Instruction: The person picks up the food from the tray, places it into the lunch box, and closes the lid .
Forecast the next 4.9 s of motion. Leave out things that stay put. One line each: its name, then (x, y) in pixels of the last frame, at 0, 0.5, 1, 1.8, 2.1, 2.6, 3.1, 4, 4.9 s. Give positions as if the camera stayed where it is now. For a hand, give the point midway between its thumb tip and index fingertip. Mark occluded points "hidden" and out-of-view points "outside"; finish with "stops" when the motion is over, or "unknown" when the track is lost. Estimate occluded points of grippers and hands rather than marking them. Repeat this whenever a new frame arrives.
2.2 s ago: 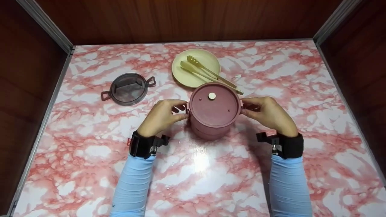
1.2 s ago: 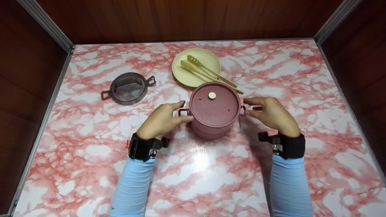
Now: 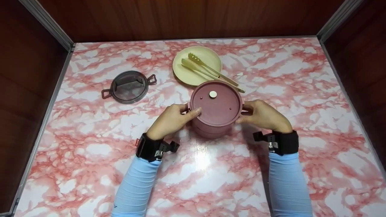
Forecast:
left hand: (201, 111) (202, 111) (198, 103) (196, 101) (197, 101) (194, 99) (195, 98) (195, 96) (195, 95)
right hand: (236, 114) (238, 109) (240, 105) (238, 109) (241, 112) (241, 104) (238, 99) (239, 94) (237, 92)

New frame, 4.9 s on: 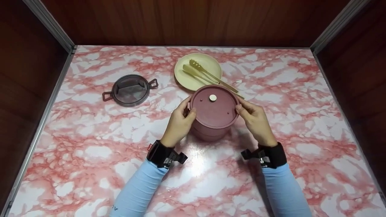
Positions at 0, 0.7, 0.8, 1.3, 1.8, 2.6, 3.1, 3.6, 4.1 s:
smoky transparent lid with handle: (131, 90) (131, 90) (131, 90) (132, 90) (132, 90) (150, 83) (188, 93) (216, 103) (220, 105)
pink round lunch box: (213, 112) (214, 111) (215, 111) (214, 130) stops
left hand: (198, 100) (198, 99) (196, 98) (144, 77) (133, 83) (150, 76) (189, 83) (218, 96) (223, 100)
right hand: (238, 98) (238, 99) (238, 99) (238, 99) (238, 99) (241, 97) (243, 97) (259, 93) (267, 90)

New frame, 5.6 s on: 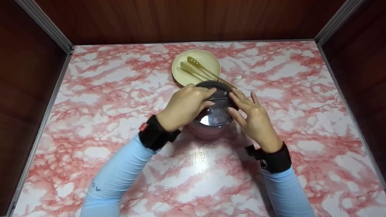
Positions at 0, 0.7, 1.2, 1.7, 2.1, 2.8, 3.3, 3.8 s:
left hand: (218, 94) (195, 104) (192, 100) (191, 101) (192, 100) (193, 100) (195, 99) (195, 97)

